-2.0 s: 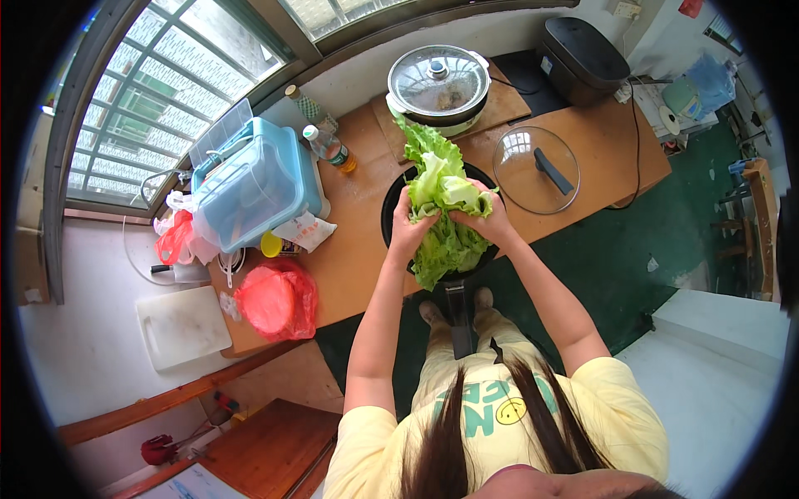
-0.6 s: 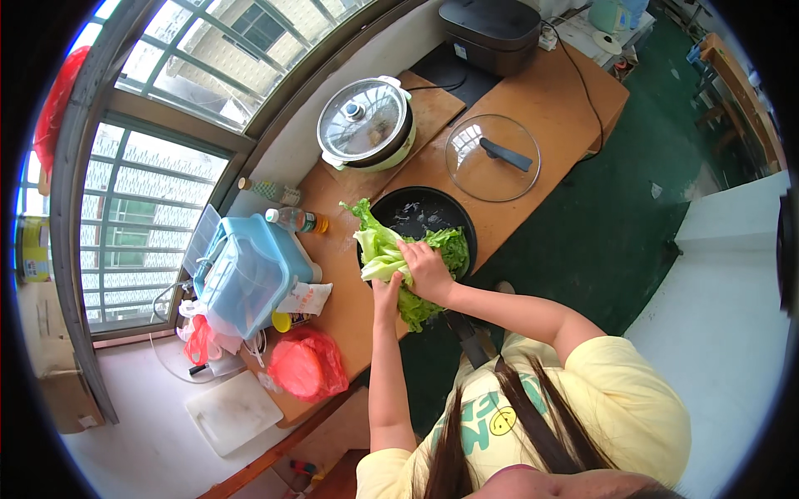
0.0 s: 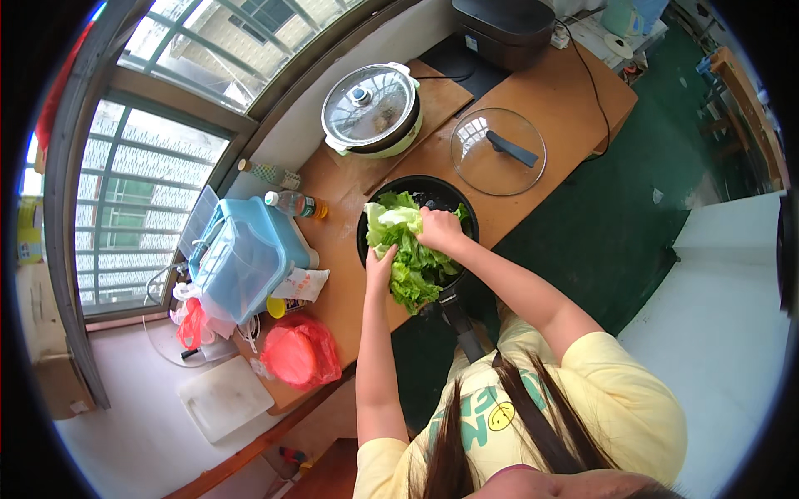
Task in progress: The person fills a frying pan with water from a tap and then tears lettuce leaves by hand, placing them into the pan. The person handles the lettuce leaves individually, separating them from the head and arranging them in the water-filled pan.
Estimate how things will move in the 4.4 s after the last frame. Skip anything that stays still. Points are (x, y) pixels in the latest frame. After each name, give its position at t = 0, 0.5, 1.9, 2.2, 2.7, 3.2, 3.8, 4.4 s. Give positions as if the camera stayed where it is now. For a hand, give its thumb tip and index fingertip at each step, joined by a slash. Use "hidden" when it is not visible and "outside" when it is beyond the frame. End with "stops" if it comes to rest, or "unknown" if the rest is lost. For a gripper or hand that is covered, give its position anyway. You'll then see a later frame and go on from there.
bunch of green lettuce leaves: (407, 247) (423, 241) (416, 233) (419, 232) (415, 235) (416, 234) (416, 227) (415, 220)
left hand: (395, 244)/(384, 237) (402, 232)/(376, 219) (421, 259)/(404, 241) (418, 252)/(401, 236) (446, 266)/(447, 248) (429, 280)/(435, 253) (425, 258)/(429, 246) (433, 266)/(430, 260)
right hand: (418, 233)/(428, 218) (426, 217)/(421, 200) (435, 230)/(427, 220) (439, 225)/(436, 219) (438, 210)/(432, 193) (438, 215)/(433, 198) (465, 258)/(459, 254) (456, 258)/(451, 246)

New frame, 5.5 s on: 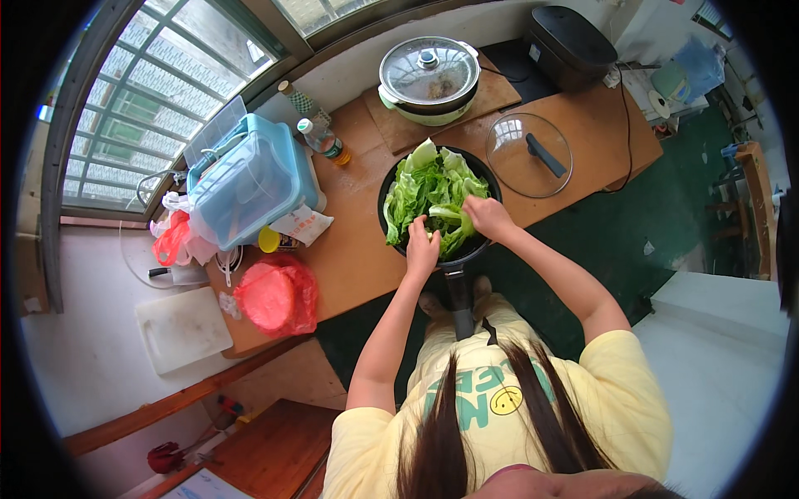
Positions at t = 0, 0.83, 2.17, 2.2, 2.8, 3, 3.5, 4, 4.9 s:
bunch of green lettuce leaves: (433, 197) (431, 199) (431, 200) (435, 197) (438, 201) (439, 201) (465, 185) (461, 192) (444, 197)
white plastic cutting board: (184, 328) (184, 328) (184, 328) (184, 328) (184, 328) (184, 328) (184, 328) (186, 323) (326, 319)
left hand: (437, 231)/(425, 219) (441, 238)/(428, 226) (440, 226)/(432, 221) (439, 226)/(430, 221) (436, 226)/(406, 209) (310, 278)/(297, 276) (195, 360)/(201, 366) (178, 343)/(179, 342) (309, 361)/(302, 353)
right hand: (464, 210)/(469, 208) (454, 187)/(460, 177) (482, 174)/(482, 172) (481, 168)/(482, 167) (451, 176)/(461, 163) (457, 174)/(465, 163) (497, 165)/(502, 152) (498, 176)/(506, 170) (471, 179)/(478, 169)

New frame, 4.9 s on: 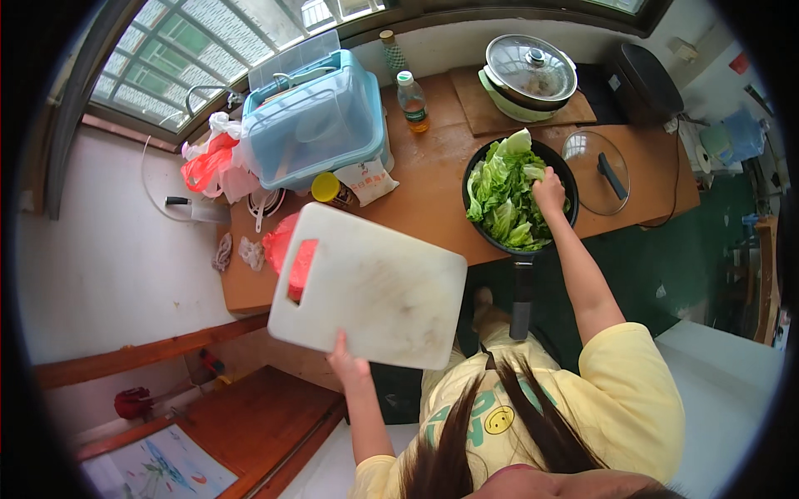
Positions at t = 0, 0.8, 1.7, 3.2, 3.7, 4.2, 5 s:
bunch of green lettuce leaves: (509, 191) (519, 189) (526, 185) (528, 192) (529, 183) (529, 193) (534, 181)
white plastic cutting board: (368, 287) (436, 264) (442, 250) (449, 250) stops
left hand: (342, 329)/(333, 319) (410, 295)/(408, 286) (413, 273)/(399, 275) (483, 233)/(477, 200) (457, 257)/(445, 220) (529, 155)/(508, 138) (515, 147)/(512, 144)
right hand: (539, 180)/(547, 173) (549, 179)/(554, 171) (559, 165)/(560, 156) (488, 201)/(487, 191) (537, 226)/(544, 210) (536, 187)/(548, 178) (568, 177)/(565, 156)

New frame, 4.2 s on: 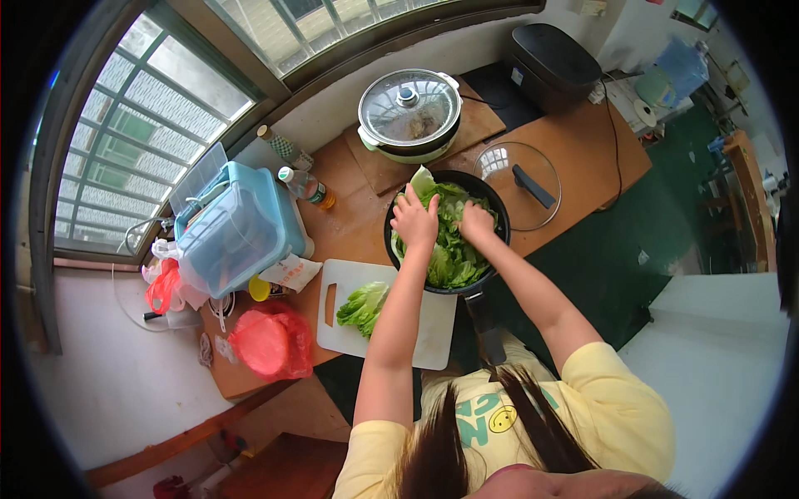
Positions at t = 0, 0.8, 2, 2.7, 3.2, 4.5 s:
bunch of green lettuce leaves: (449, 235) (442, 228) (387, 266) (392, 310) (446, 225) (427, 208)
left hand: (434, 198)/(408, 189) (407, 203)/(405, 201) (392, 263)/(362, 236) (376, 295)/(359, 276) (427, 213)/(401, 214) (424, 218)/(407, 192)
right hand: (458, 222)/(469, 209) (479, 208)/(471, 187) (387, 274)/(390, 247) (434, 243)/(442, 237) (455, 215)/(461, 203) (443, 232)/(436, 189)

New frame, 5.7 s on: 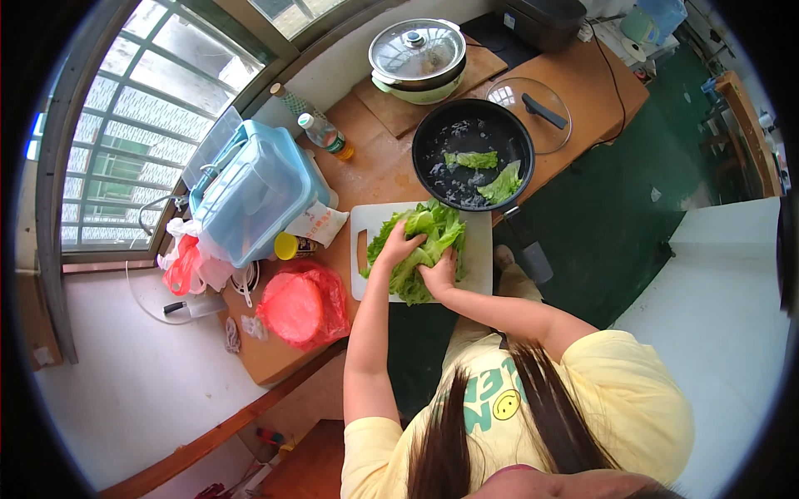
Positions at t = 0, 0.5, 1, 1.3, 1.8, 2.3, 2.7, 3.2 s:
left hand: (424, 237)/(418, 216) (442, 252)/(418, 214) (447, 244)/(415, 205) (434, 237)/(394, 212) (439, 167)/(435, 145) (485, 150)/(473, 117) (413, 204)/(405, 199) (387, 393)/(383, 391)
right hand: (418, 264)/(444, 242) (414, 258)/(440, 237) (507, 177)/(501, 169) (480, 172)/(473, 169) (487, 154)/(477, 141) (477, 145)/(470, 135) (509, 202)/(512, 215) (504, 193)/(497, 197)

